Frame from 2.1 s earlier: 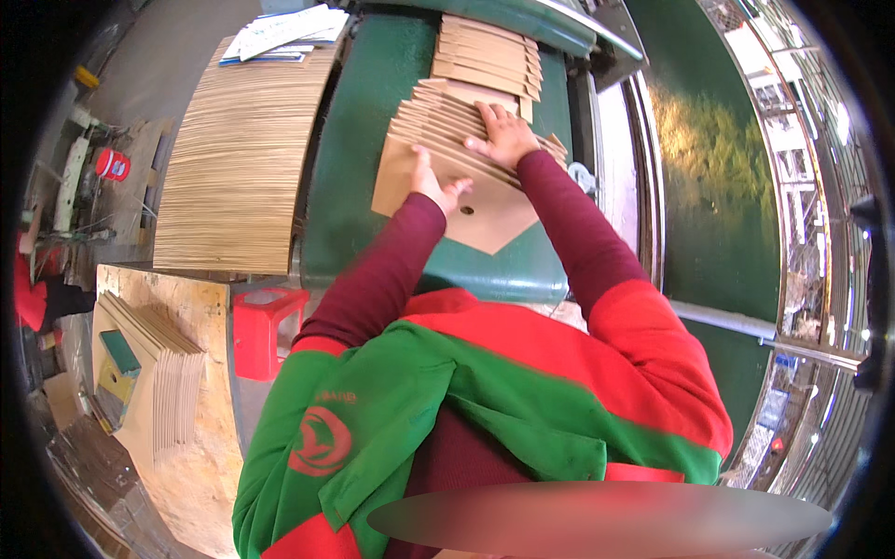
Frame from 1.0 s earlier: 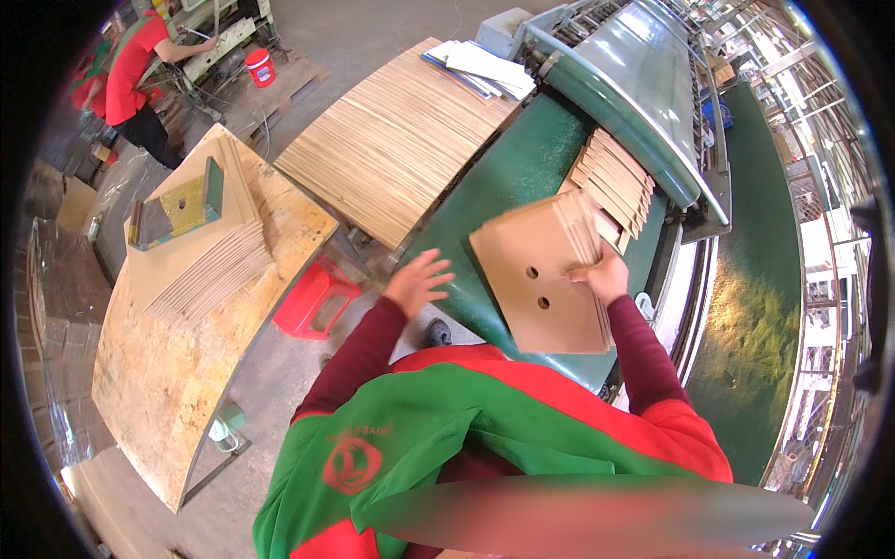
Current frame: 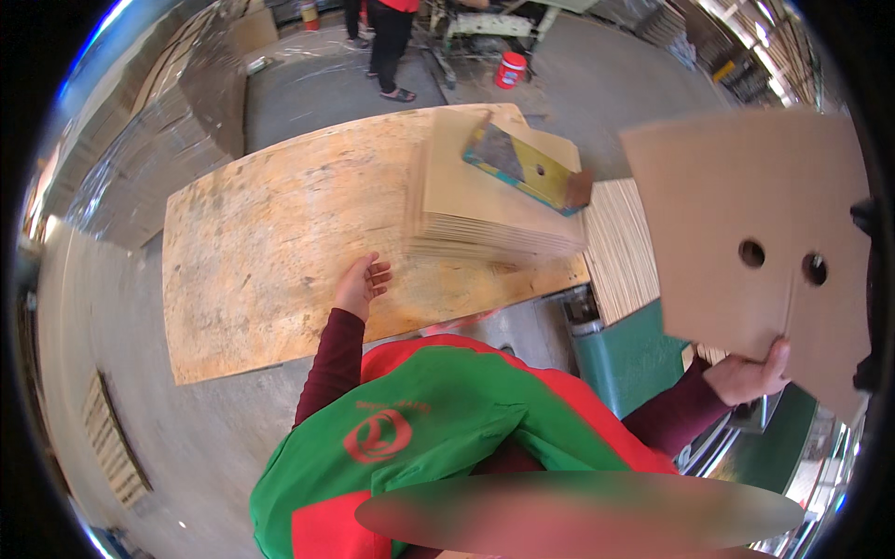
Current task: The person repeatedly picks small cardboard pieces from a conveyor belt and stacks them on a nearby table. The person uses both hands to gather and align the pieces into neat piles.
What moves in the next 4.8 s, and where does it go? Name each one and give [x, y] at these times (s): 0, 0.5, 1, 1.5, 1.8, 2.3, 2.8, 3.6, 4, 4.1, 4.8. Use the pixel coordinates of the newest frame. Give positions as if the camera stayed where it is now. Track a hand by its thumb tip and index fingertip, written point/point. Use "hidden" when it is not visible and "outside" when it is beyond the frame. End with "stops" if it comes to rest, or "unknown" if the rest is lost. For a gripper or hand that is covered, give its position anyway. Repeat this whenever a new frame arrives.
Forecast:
bundle of folded cardboard pieces: [755, 252] [226, 146] [274, 222] [282, 224] stops
left hand: [367, 255]/[378, 256] [289, 379]/[294, 370] [320, 400]/[326, 394] [384, 327]/[390, 327] [433, 327]/[434, 328] [549, 346]/[546, 344] [565, 380]/[563, 364] [543, 392]/[538, 374] [544, 393]/[537, 377] [544, 393]/[537, 377] [555, 401]/[547, 384]
right hand: [779, 336]/[800, 328] [261, 171]/[231, 138] [311, 274]/[286, 263] [392, 309]/[385, 302] [575, 328]/[578, 323] [637, 408]/[637, 405] [655, 392]/[670, 389] [681, 364]/[684, 368] [690, 356]/[689, 365] [694, 354]/[698, 358] [705, 352]/[707, 357]

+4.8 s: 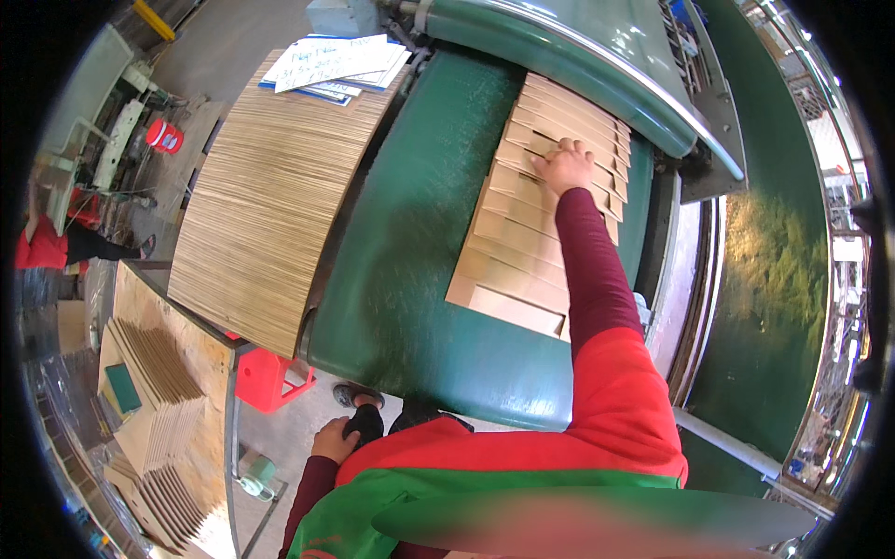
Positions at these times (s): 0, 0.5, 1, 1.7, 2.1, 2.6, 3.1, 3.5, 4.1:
bundle of folded cardboard pieces: [531, 231] [525, 236] [497, 273] [424, 400] [503, 328] [518, 337] [500, 340] [447, 349] [428, 320]
left hand: [357, 435]/[346, 418] [365, 430]/[360, 420] [385, 438]/[375, 419] [400, 451]/[411, 431] [495, 316]/[501, 307] [476, 271]/[513, 284] [459, 296]/[480, 299] [332, 271]/[380, 262] [353, 250]/[382, 240]
right hand: [537, 160]/[553, 157] [553, 149]/[568, 143] [531, 183]/[556, 175] [491, 278]/[524, 250] [566, 202]/[572, 202] [511, 263]/[540, 242] [502, 313]/[525, 264] [562, 356]/[565, 311] [490, 351]/[492, 318]

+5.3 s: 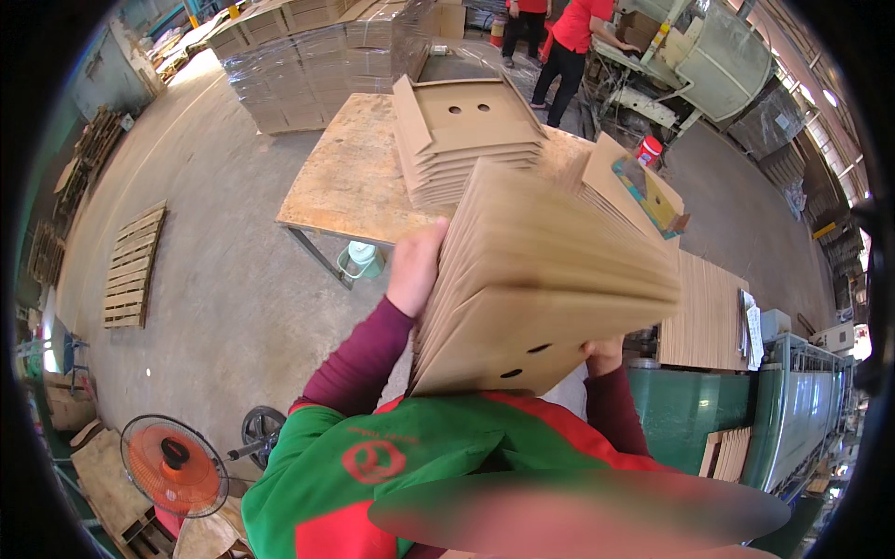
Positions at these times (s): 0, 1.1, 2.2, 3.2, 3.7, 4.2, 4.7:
bundle of folded cardboard pieces: [538, 279] [466, 105] [466, 99] [468, 124] [474, 138] [465, 138] [465, 140]
left hand: [439, 224]/[454, 242] [418, 173]/[419, 171] [504, 132]/[510, 105] [497, 150]/[501, 128] [487, 139]/[492, 116] [475, 130]/[483, 109] [467, 132]/[474, 108]
right hand: [591, 338]/[595, 297] [510, 128]/[503, 130] [502, 146]/[496, 148] [485, 246]/[482, 256] [502, 322]/[498, 326] [534, 399]/[529, 400] [582, 363]/[576, 365]

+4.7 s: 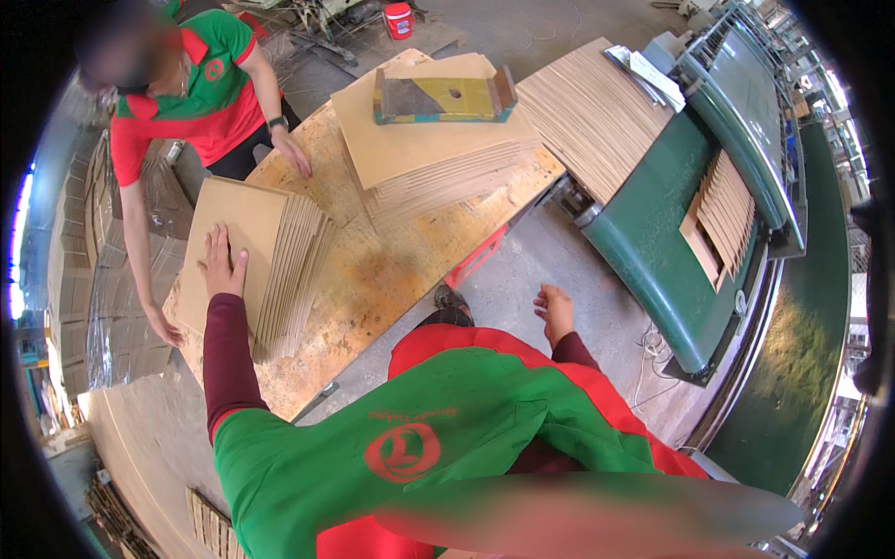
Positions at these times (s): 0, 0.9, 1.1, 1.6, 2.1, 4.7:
bundle of folded cardboard pieces: [252, 266] [228, 247] [191, 296] stops
tall stack of cardboard pieces: [436, 137] [436, 137] [436, 137] [436, 144] [429, 154] [210, 263]
yellow-green metal weight: [443, 98] [443, 98] [443, 98] [443, 105] [444, 115] [186, 231]
left hand: [244, 251]/[223, 226] [232, 241]/[220, 242] [289, 205]/[297, 203] [335, 212]/[353, 209] [427, 232]/[448, 225] [198, 282]/[165, 292]
right hand: [543, 285]/[540, 287] [533, 209]/[530, 212] [561, 181]/[556, 183] [515, 122]/[501, 135] [474, 74]/[458, 90] [385, 227]/[391, 238]

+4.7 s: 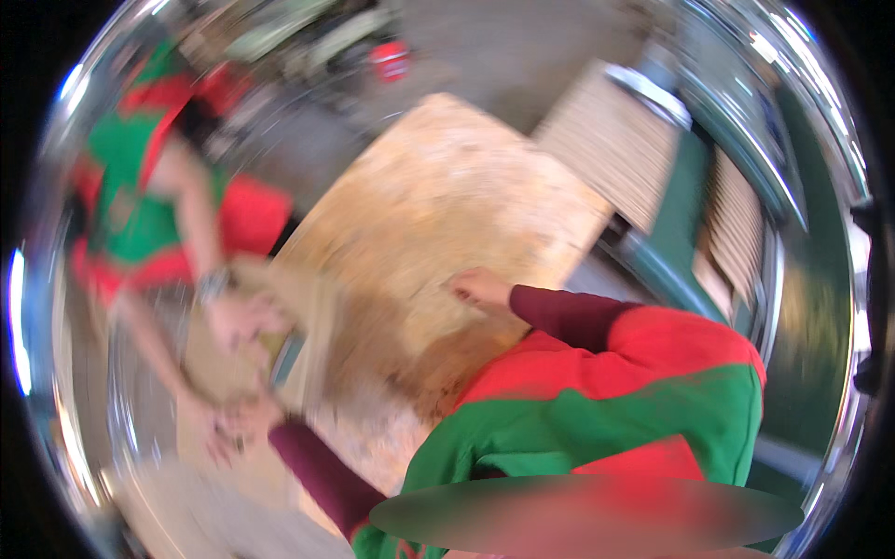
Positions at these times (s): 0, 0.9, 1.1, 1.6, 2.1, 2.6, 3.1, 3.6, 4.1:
tall stack of cardboard pieces: [263, 349] [263, 348] [273, 329] stops
bundle of folded cardboard pieces: [727, 252] [727, 252] [727, 252] [732, 275] [755, 267] [759, 251] [752, 246] [748, 238] [742, 233]
left hand: [248, 370]/[212, 387] [258, 398]/[243, 440] [268, 387]/[240, 416] [441, 333]/[410, 339] [610, 296]/[606, 285] [646, 278]/[645, 270] [592, 303]/[587, 296] [575, 313]/[567, 310] [583, 308]/[574, 305]
right hand: [454, 287]/[461, 297] [566, 278]/[559, 279] [622, 294]/[622, 296] [696, 307]/[698, 292] [719, 295]/[721, 280] [735, 260]/[738, 252] [738, 247]/[740, 233] [739, 236]/[742, 219] [739, 229]/[744, 204]

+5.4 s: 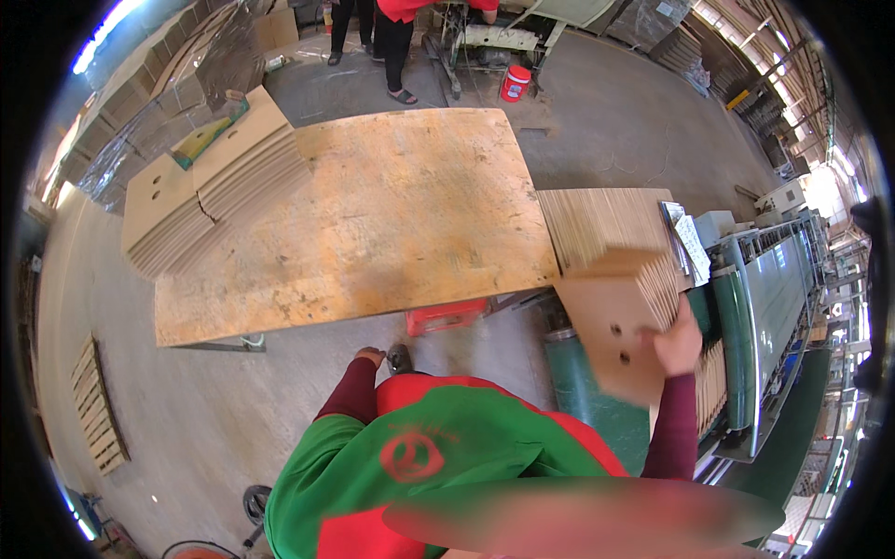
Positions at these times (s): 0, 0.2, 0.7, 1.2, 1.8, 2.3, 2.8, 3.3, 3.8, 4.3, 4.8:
bundle of folded cardboard pieces: [622, 321] [569, 169] [436, 175] stops
bundle of folded cardboard pieces: [710, 384] [710, 384] [710, 384] [710, 384] [710, 384] [710, 384] [710, 384] [710, 384] [710, 384] [665, 399] [641, 403]
left hand: [387, 357]/[381, 355] [349, 357]/[345, 357] [316, 417]/[314, 419] [335, 338]/[332, 340] [398, 367]/[395, 361] [484, 372]/[479, 362] [484, 381]/[476, 369] [472, 381]/[459, 370] [483, 393]/[470, 382] [479, 402]/[466, 389] [532, 418]/[519, 409]
right hand: [644, 332]/[681, 293] [567, 206]/[578, 161] [417, 239]/[405, 217] [406, 245]/[406, 216] [609, 424]/[626, 427] [655, 413]/[671, 416] [670, 406]/[667, 411] [682, 388]/[689, 393] [692, 383]/[699, 384] [692, 377]/[696, 385] [664, 383]/[670, 395]

